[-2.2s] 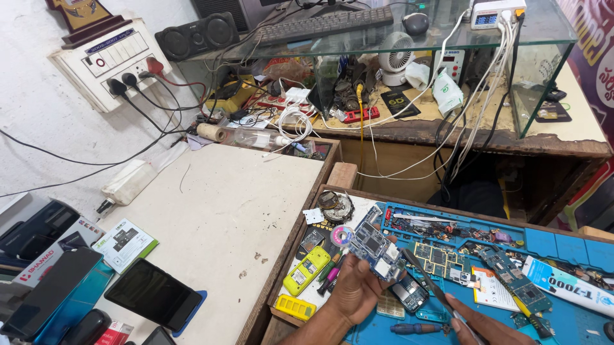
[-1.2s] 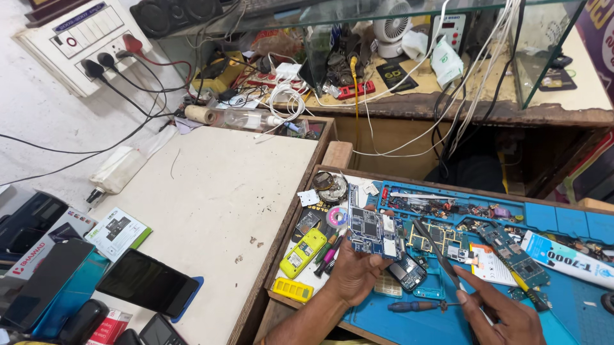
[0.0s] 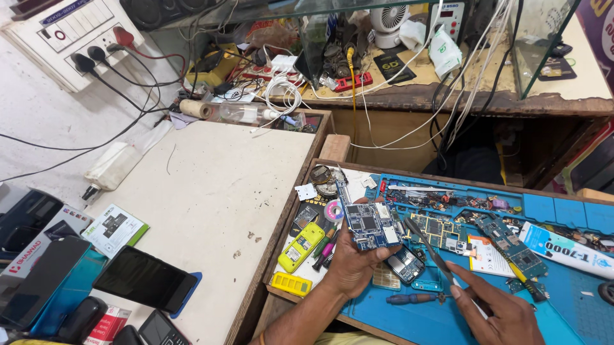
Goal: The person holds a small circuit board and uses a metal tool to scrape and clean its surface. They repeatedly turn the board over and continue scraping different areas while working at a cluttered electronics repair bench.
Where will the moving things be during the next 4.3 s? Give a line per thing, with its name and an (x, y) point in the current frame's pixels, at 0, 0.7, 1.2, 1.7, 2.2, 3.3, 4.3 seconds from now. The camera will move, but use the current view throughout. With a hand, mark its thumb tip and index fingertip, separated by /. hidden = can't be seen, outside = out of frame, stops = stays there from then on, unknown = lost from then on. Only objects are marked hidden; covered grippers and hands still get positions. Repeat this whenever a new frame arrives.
small blue circuit board with silver slots: (371, 225) (373, 226) (396, 243) (408, 262) (414, 265) (397, 244) (369, 221)
long dark and silver brush-like tool: (443, 266) (449, 279) (459, 243) (441, 252) (450, 249) (454, 241) (436, 269)
left hand: (388, 252)/(368, 202) (387, 249)/(372, 200) (408, 276)/(396, 214) (419, 298)/(408, 238) (422, 304)/(415, 244) (411, 277)/(396, 220) (359, 231)/(377, 205)
right hand: (453, 289)/(453, 266) (450, 288)/(452, 262) (470, 280)/(480, 247) (452, 283)/(463, 256) (461, 281)/(470, 250) (469, 279)/(474, 247) (448, 290)/(442, 266)

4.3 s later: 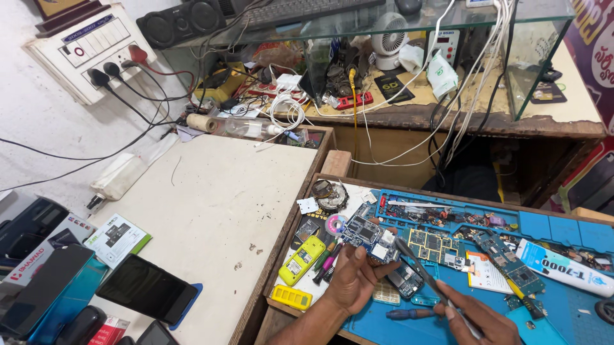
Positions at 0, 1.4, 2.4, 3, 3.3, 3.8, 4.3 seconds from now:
small blue circuit board with silver slots: (370, 238) (368, 234) (377, 243) (376, 247) (372, 243) (370, 245) (375, 255)
long dark and silver brush-like tool: (436, 288) (441, 291) (438, 284) (438, 288) (438, 284) (438, 285) (449, 279)
left hand: (361, 247)/(378, 222) (349, 237)/(373, 218) (372, 258)/(383, 227) (362, 251)/(384, 228) (350, 243)/(382, 227) (346, 240)/(385, 231) (345, 239)/(400, 248)
right hand: (448, 310)/(443, 285) (456, 316)/(451, 289) (447, 306)/(446, 282) (447, 304)/(448, 282) (447, 302)/(449, 283) (448, 304)/(450, 284) (460, 306)/(460, 282)

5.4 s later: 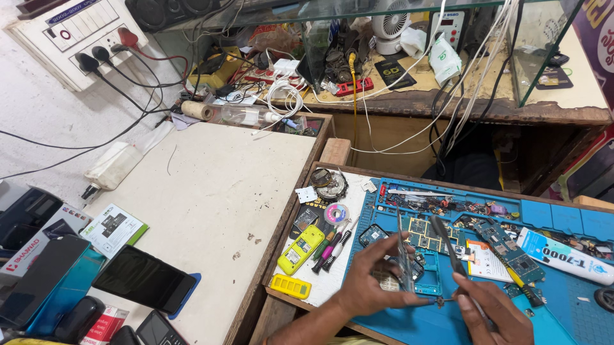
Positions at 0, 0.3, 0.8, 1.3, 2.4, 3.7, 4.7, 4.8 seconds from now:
small blue circuit board with silver slots: (406, 265) (427, 283) (425, 283) (423, 281) (424, 280) (378, 243) (382, 239) (398, 256)
long dark and silver brush-like tool: (458, 266) (447, 274) (442, 272) (437, 274) (438, 273) (447, 268) (440, 281) (439, 283)
left hand: (412, 302)/(404, 234) (428, 321)/(419, 255) (427, 319)/(418, 255) (426, 318)/(417, 257) (427, 314)/(421, 257) (350, 226)/(404, 232) (392, 270)/(386, 214) (407, 290)/(405, 225)
right hand: (463, 297)/(460, 275) (446, 312)/(447, 284) (438, 313)/(436, 294) (441, 311)/(435, 296) (441, 306)/(439, 295) (456, 287)/(455, 263) (453, 299)/(445, 275) (449, 297)/(446, 276)

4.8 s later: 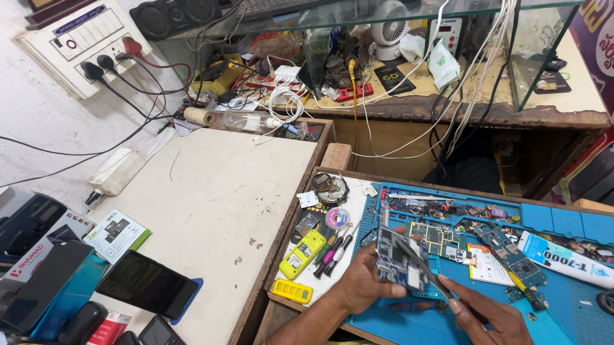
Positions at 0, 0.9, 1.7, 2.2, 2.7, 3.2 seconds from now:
small blue circuit board with silver slots: (400, 260) (401, 261) (406, 258) (374, 232) (398, 254) (389, 258)
long dark and silver brush-like tool: (441, 287) (436, 280) (437, 282) (434, 285) (443, 284) (496, 246)
left hand: (409, 294)/(407, 229) (412, 296)/(404, 232) (411, 292)/(406, 230) (347, 225)/(390, 222) (369, 232)/(415, 247) (359, 228)/(405, 255)
right hand: (451, 302)/(448, 280) (451, 303)/(444, 277) (448, 313)/(438, 281) (453, 317)/(442, 281) (447, 309)/(439, 272) (489, 289)/(485, 268)

